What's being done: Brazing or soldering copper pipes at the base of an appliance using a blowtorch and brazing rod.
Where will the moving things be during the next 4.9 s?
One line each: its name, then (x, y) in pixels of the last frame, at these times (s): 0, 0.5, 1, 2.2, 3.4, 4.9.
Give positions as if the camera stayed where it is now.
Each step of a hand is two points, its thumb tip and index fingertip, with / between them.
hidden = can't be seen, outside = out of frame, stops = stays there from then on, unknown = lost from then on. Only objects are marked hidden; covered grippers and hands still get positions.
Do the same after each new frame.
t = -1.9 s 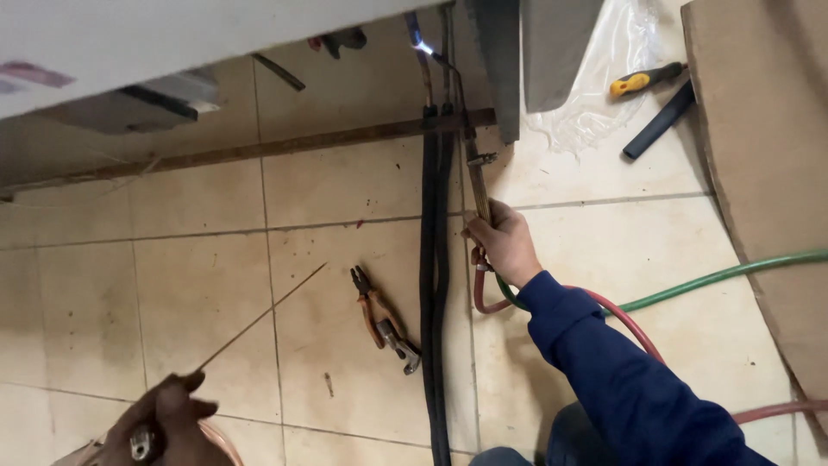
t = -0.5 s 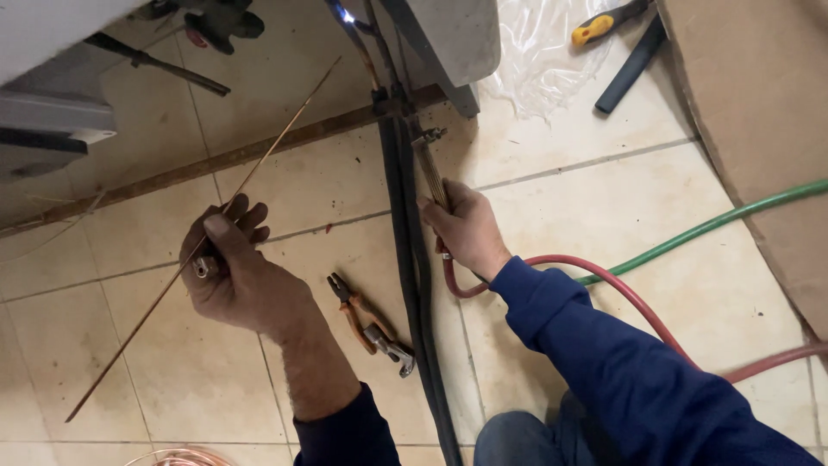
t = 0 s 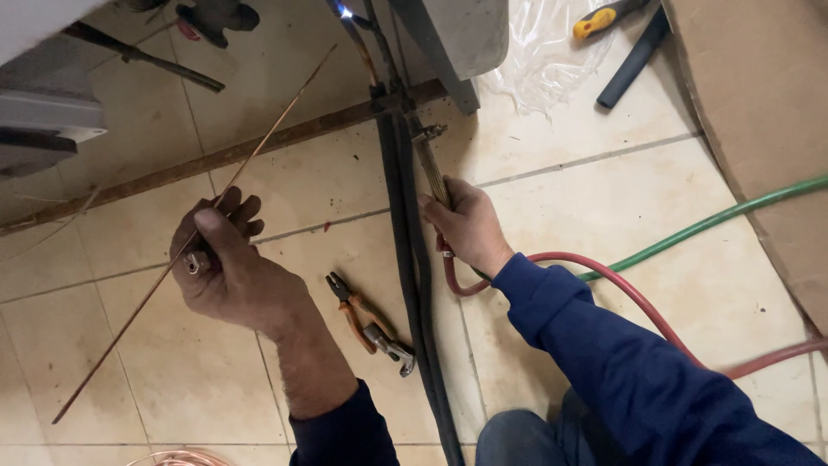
purple lighter with metal top: (195, 263) (198, 256) (195, 257) (191, 251) (191, 247) (210, 231)
left hand: (197, 213)/(205, 206) (201, 206)/(206, 200) (200, 202)/(203, 197) (198, 199)/(200, 193) (199, 195)/(200, 190) (216, 185)/(216, 180)

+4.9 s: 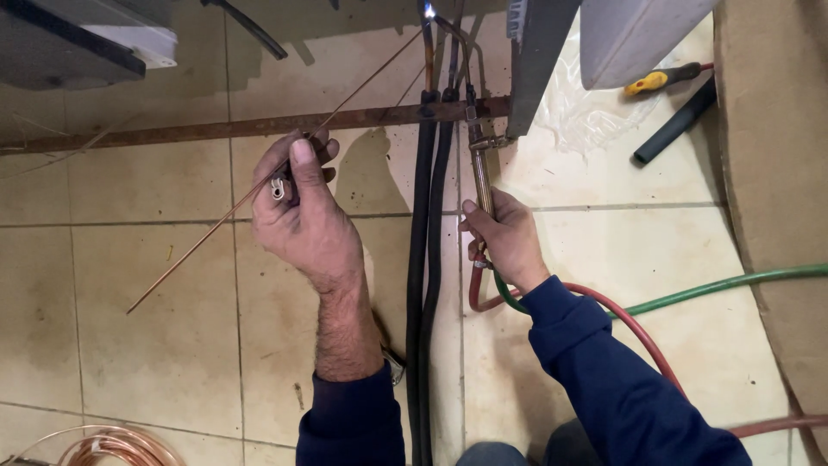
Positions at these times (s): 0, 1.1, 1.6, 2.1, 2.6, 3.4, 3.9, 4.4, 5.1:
brass gas blowtorch: (477, 158) (480, 158) (481, 156) (481, 157) (483, 155) (483, 120) stops
thin copper brazing rod: (281, 168) (298, 167) (301, 173) (275, 234) (428, 201) (458, 161) (458, 160) (462, 162) (466, 164)
purple lighter with metal top: (281, 189) (296, 188) (301, 191) (291, 252) (425, 232) hidden hidden hidden hidden
left hand: (299, 142)/(299, 136) (316, 146)/(314, 138) (322, 151)/(320, 142) (300, 195)/(303, 187) (447, 194)/(437, 185) (498, 140)/(507, 144) (500, 139)/(509, 139) stops

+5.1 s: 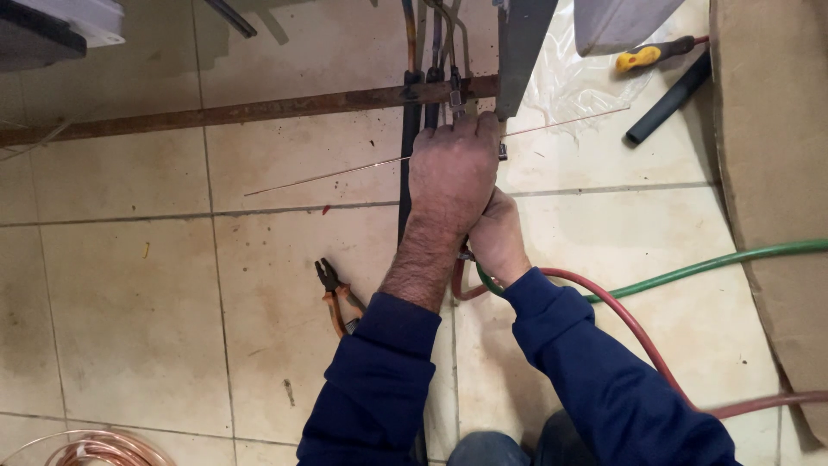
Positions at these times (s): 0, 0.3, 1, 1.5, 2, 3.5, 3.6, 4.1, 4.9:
brass gas blowtorch: (458, 106) (456, 107) (459, 150) stops
thin copper brazing rod: (437, 151) (435, 153) (348, 234) (252, 312) (213, 294) (257, 185) (267, 186) (301, 186) (330, 186)
purple lighter with metal top: hidden hidden (338, 272) (258, 337) (218, 321) (272, 202) (282, 201) (310, 197) (337, 194)
left hand: (477, 129)/(486, 128) (479, 132)/(487, 120) (354, 242)/(352, 236) (267, 303)/(280, 316) (230, 279)/(248, 269) (287, 154)/(282, 134) (297, 154)/(293, 136) (327, 152)/(322, 134) (352, 149)/(342, 129)

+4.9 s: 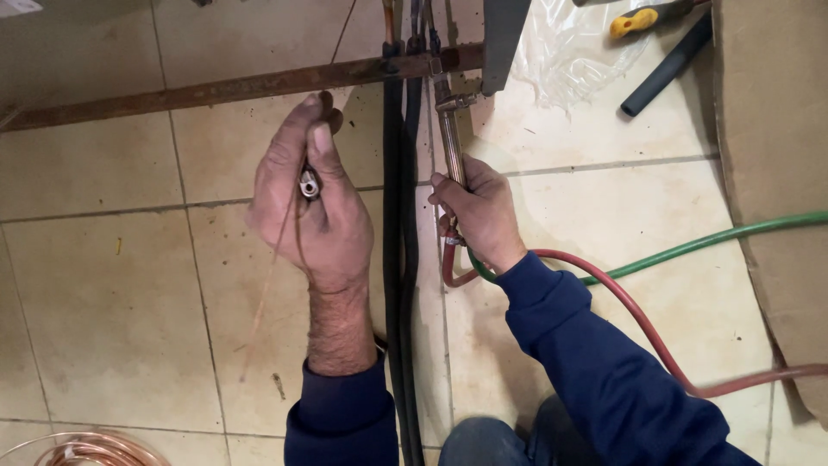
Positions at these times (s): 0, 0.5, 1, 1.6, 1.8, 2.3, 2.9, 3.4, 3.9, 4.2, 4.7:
thin copper brazing rod: (300, 175) (318, 171) (315, 171) (315, 173) (314, 176) (282, 178) (235, 149) (231, 156) (232, 166) (235, 164) (247, 161)
purple lighter with metal top: (309, 184) (326, 186) (324, 184) (324, 186) (324, 185) (295, 188) (234, 193) (222, 211) (225, 216) (229, 211) (239, 207)
left hand: (323, 130)/(310, 106) (338, 132)/(326, 113) (337, 129)/(324, 110) (338, 130)/(326, 107) (338, 129)/(327, 107) (306, 136)/(299, 113) (224, 144)/(242, 126) (205, 165)/(230, 150) (217, 171)/(237, 151) (224, 166)/(242, 143) (237, 159)/(251, 136)

